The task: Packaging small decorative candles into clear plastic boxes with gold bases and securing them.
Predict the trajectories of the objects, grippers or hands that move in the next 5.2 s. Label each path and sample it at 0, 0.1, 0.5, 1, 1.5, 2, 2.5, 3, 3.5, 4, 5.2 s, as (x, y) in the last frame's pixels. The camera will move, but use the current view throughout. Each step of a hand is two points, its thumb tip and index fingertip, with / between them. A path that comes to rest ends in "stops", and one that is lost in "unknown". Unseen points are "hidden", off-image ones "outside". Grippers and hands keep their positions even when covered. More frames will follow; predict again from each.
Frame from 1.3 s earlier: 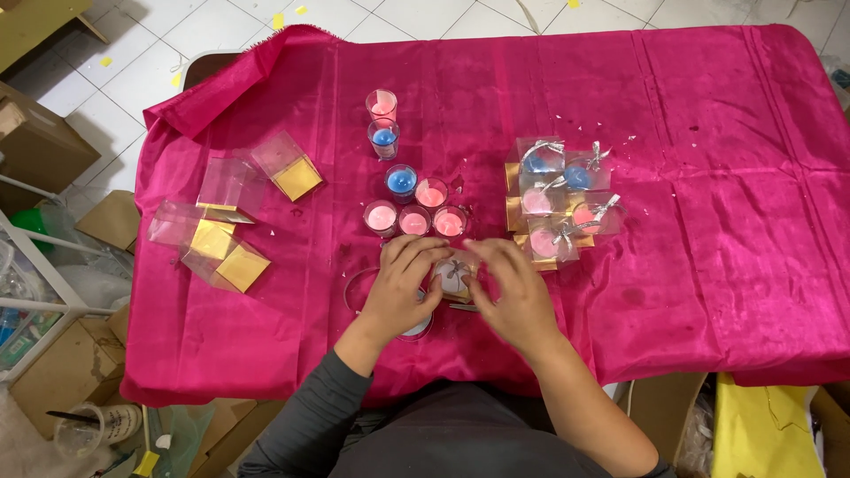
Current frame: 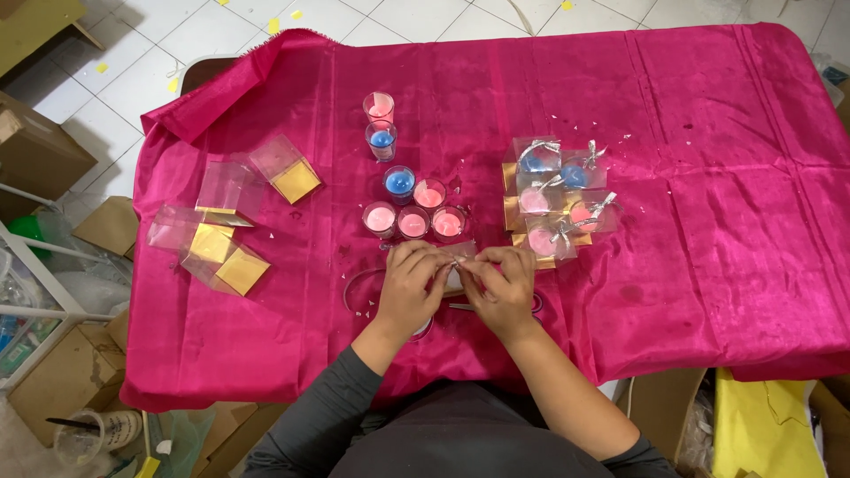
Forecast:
left hand: (449, 267)/(452, 263) (449, 264)/(452, 261) (453, 270)/(454, 261) (451, 266)/(451, 263) (450, 269)/(451, 265) (454, 269)/(453, 266) (452, 267)/(449, 270) (443, 262)/(444, 269) (445, 261)/(445, 265) (449, 266)/(444, 264) (450, 299)/(434, 243)
right hand: (465, 261)/(463, 266) (466, 260)/(462, 263) (469, 265)/(469, 254) (467, 266)/(470, 261) (469, 269)/(469, 269) (469, 268)/(471, 264) (466, 269)/(468, 265) (467, 268)/(469, 268) (471, 268)/(475, 266) (469, 266)/(472, 262) (462, 300)/(477, 239)

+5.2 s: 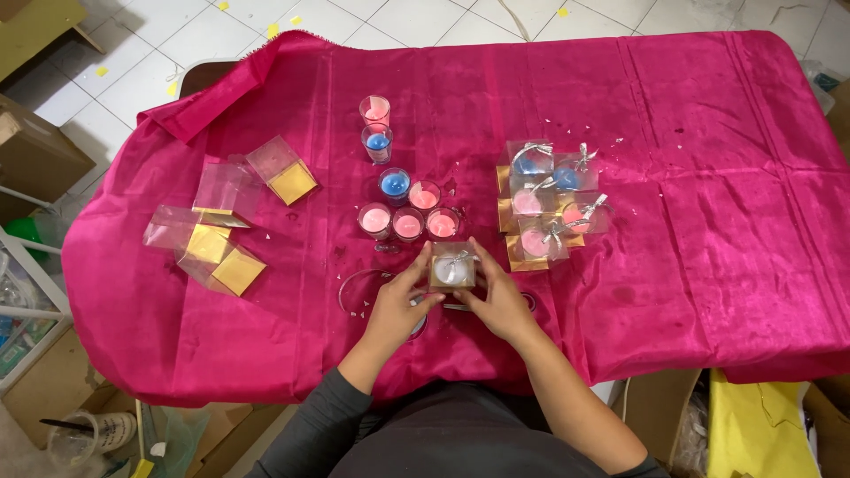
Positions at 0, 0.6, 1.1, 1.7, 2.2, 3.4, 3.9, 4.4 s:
clear gold-based box with white candle and silver bow: (452, 266) (531, 268) (614, 267) (598, 256) (585, 242) (584, 239) stops
left hand: (444, 298)/(428, 243) (518, 303)/(500, 238) (581, 301)/(589, 249) (543, 274)/(545, 209) (533, 268)/(543, 219) (524, 280)/(521, 228) (436, 265)/(437, 240) (310, 212)/(256, 175)
right hand: (455, 299)/(471, 239) (535, 300)/(563, 242) (619, 302)/(639, 239) (597, 282)/(614, 225) (580, 267)/(604, 218) (576, 267)/(624, 199) (496, 249)/(510, 200) (363, 255)/(354, 208)

